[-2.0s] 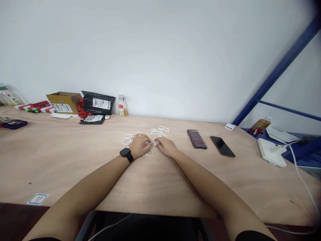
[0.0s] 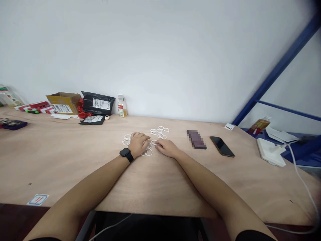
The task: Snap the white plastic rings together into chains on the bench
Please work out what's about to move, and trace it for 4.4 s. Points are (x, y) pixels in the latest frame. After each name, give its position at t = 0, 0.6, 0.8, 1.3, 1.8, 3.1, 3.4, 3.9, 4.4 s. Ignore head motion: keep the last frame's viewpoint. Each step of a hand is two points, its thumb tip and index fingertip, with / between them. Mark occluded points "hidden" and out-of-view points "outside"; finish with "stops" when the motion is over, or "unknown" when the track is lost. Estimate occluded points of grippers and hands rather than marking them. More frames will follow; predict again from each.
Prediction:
left hand: (147, 140)/(150, 139) (152, 142)/(151, 137) (153, 142)/(151, 141) (152, 142)/(150, 144) (155, 145)/(155, 146) (149, 142)/(152, 133) (147, 144)/(153, 137) (150, 139)/(151, 138) (146, 137)/(148, 136)

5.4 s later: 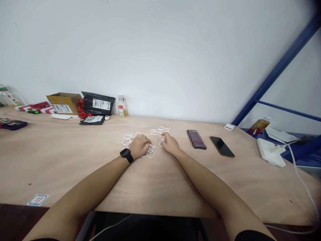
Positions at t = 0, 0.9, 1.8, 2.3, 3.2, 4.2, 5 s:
white plastic ring: (153, 130) (153, 130) (153, 131) (154, 138) hidden hidden hidden
left hand: (147, 143)/(151, 144) (147, 142)/(150, 144) (149, 141)/(151, 140) (149, 140)/(150, 141) (148, 138)/(150, 135) (146, 140)/(151, 138) (146, 141)/(150, 141)
right hand: (164, 141)/(162, 136) (163, 141)/(159, 141) (157, 137)/(152, 130) (155, 139)/(155, 139) (157, 132)/(153, 130) (159, 137)/(155, 138) (163, 133)/(160, 129)

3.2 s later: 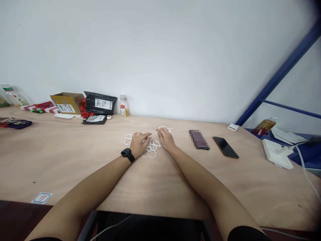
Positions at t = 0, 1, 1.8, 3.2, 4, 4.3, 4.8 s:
white plastic ring: (168, 129) (168, 129) hidden hidden (169, 130) (165, 133) (162, 136)
left hand: (150, 138)/(151, 135) (148, 140)/(153, 138) (148, 141)/(152, 141) (151, 139)/(153, 138) (147, 140)/(149, 140) stops
right hand: (159, 132)/(155, 130) (161, 137)/(157, 138) (164, 133)/(161, 129) (162, 132)/(160, 127) (164, 135)/(163, 134) (162, 135)/(164, 129) (165, 140)/(165, 139)

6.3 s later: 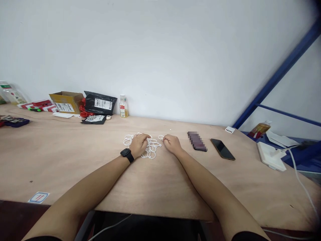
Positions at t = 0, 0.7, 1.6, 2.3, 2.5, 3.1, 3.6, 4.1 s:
left hand: (145, 140)/(150, 138) (147, 141)/(150, 140) (147, 144)/(150, 147) (147, 145)/(149, 147) (146, 143)/(150, 144) (148, 141)/(151, 140) (150, 140)/(150, 141) (153, 143)/(152, 139)
right hand: (166, 140)/(163, 142) (166, 142)/(160, 138) (165, 141)/(162, 140) (166, 139)/(163, 142) (166, 139)/(161, 139) (160, 140)/(158, 136) (158, 140)/(156, 139) (161, 145)/(155, 142)

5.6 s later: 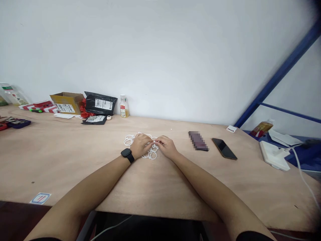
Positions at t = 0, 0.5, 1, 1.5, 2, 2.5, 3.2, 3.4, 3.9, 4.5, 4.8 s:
white plastic ring: (154, 141) (154, 141) (167, 136) stops
white plastic ring: hidden hidden hidden (157, 140) (154, 140) (154, 142) (170, 135) stops
white plastic ring: hidden hidden hidden hidden hidden hidden (159, 144) (159, 144) (154, 140) (154, 142) (161, 133)
right hand: (155, 142)/(153, 141) (156, 142)/(154, 142) (167, 137)/(166, 135) (159, 142)/(157, 141) (155, 142)/(152, 140) (156, 142)/(153, 142) (165, 142)/(162, 141) (164, 145)/(163, 144) (156, 141)/(153, 139) (156, 143)/(152, 142) (161, 137)/(157, 136)

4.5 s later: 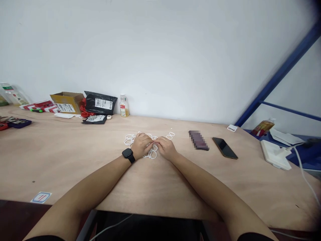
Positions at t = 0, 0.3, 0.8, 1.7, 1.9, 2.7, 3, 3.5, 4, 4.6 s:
white plastic ring: (154, 141) (160, 133) hidden hidden hidden hidden hidden hidden hidden hidden
white plastic ring: hidden (155, 138) (155, 138) (154, 140) (154, 140) (155, 137) (168, 131) hidden hidden hidden
right hand: (156, 143)/(152, 142) (161, 137)/(157, 136) (162, 139)/(159, 137) (155, 141)/(152, 140) (155, 141)/(153, 140) (158, 138)/(156, 139) (169, 134)/(166, 134) (161, 147)/(157, 146) (156, 142)/(153, 142) (155, 143)/(153, 143)

